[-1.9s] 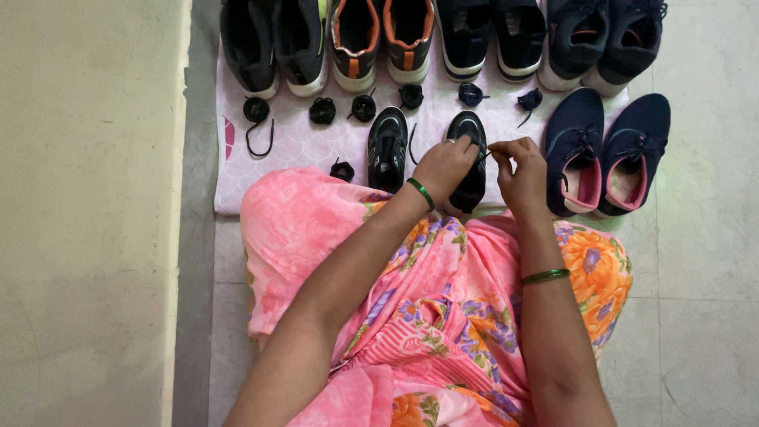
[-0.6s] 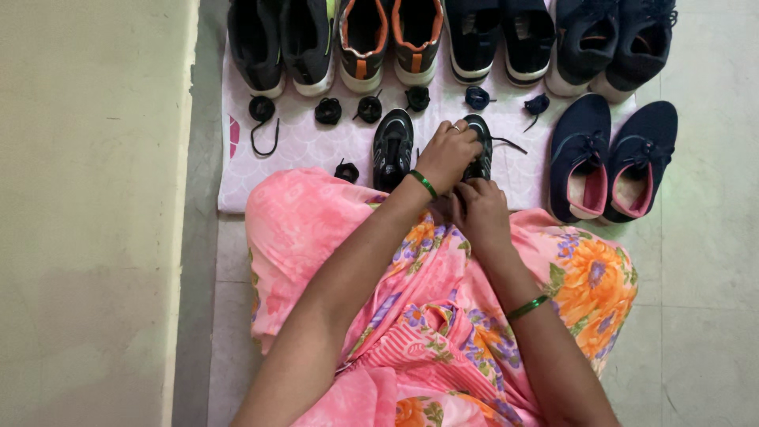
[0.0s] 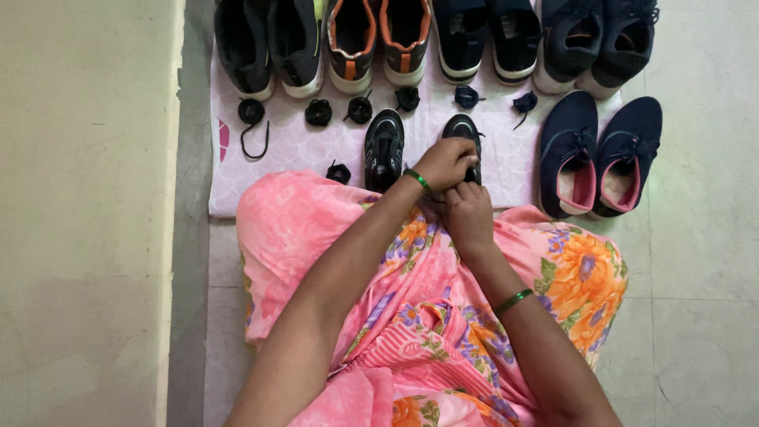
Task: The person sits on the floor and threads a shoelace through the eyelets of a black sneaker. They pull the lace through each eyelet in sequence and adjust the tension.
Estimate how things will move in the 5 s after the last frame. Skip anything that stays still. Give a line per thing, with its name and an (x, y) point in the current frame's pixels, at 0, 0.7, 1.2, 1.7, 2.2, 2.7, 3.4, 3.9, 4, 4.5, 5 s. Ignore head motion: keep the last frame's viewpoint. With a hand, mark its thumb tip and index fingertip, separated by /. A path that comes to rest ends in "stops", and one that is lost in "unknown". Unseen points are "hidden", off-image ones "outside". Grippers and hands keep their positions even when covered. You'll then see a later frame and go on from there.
black shoelace: (474, 145) (482, 160) (483, 159) (484, 163) (483, 162) (478, 164) (478, 170) (475, 165) stops
left hand: (474, 160)/(471, 159) (473, 165)/(475, 159) (477, 167)/(483, 157) (478, 169)/(477, 162) (473, 168)/(471, 172) (473, 166)/(472, 167) (470, 177)/(470, 171) (467, 174)/(467, 166) stops
right hand: (441, 202)/(445, 197) (502, 165)/(495, 158) (486, 161)/(485, 156) (487, 167)/(489, 159) (478, 177)/(484, 169) (479, 177)/(488, 178) (484, 181)/(492, 177) (480, 178)/(493, 161) (480, 180)/(491, 163) (500, 166)/(496, 139) (513, 145)/(503, 158)

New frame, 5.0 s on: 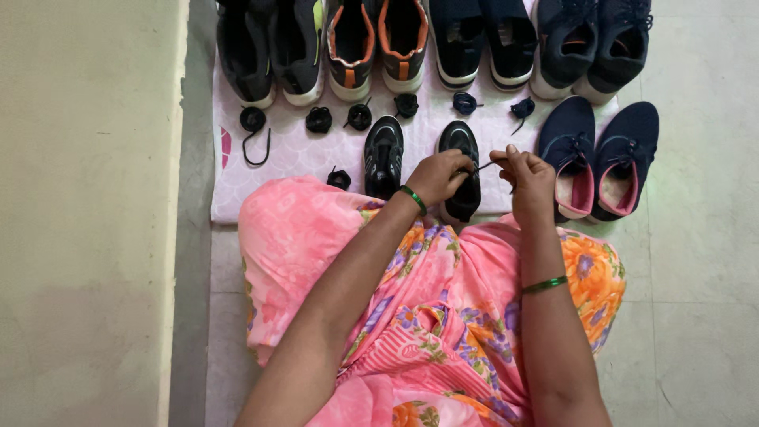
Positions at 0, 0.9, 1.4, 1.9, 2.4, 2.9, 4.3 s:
right hand: (514, 151)/(504, 164) (478, 167)/(476, 163) (472, 168)/(475, 162) (470, 177)/(472, 172) (469, 171)/(473, 172) (468, 184)/(472, 184) (486, 173)/(486, 171)

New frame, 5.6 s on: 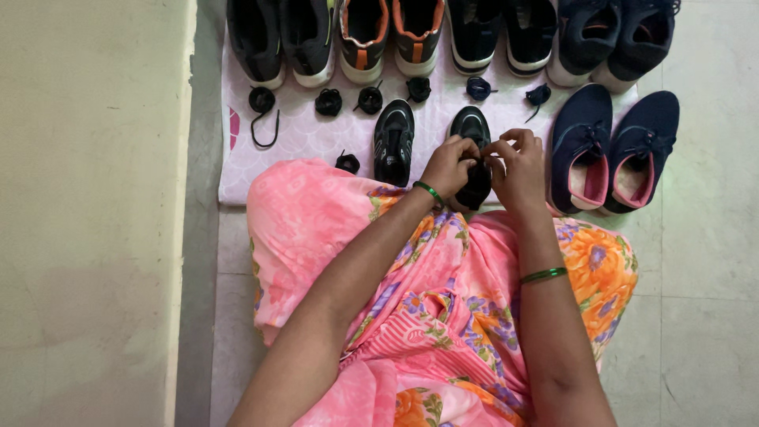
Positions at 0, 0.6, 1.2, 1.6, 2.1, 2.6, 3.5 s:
right hand: (491, 162)/(486, 152) (475, 178)/(480, 171) (479, 178)/(485, 173) (493, 164)/(498, 158) (488, 172)/(506, 155) (496, 160)/(508, 144) (475, 174)/(494, 131)

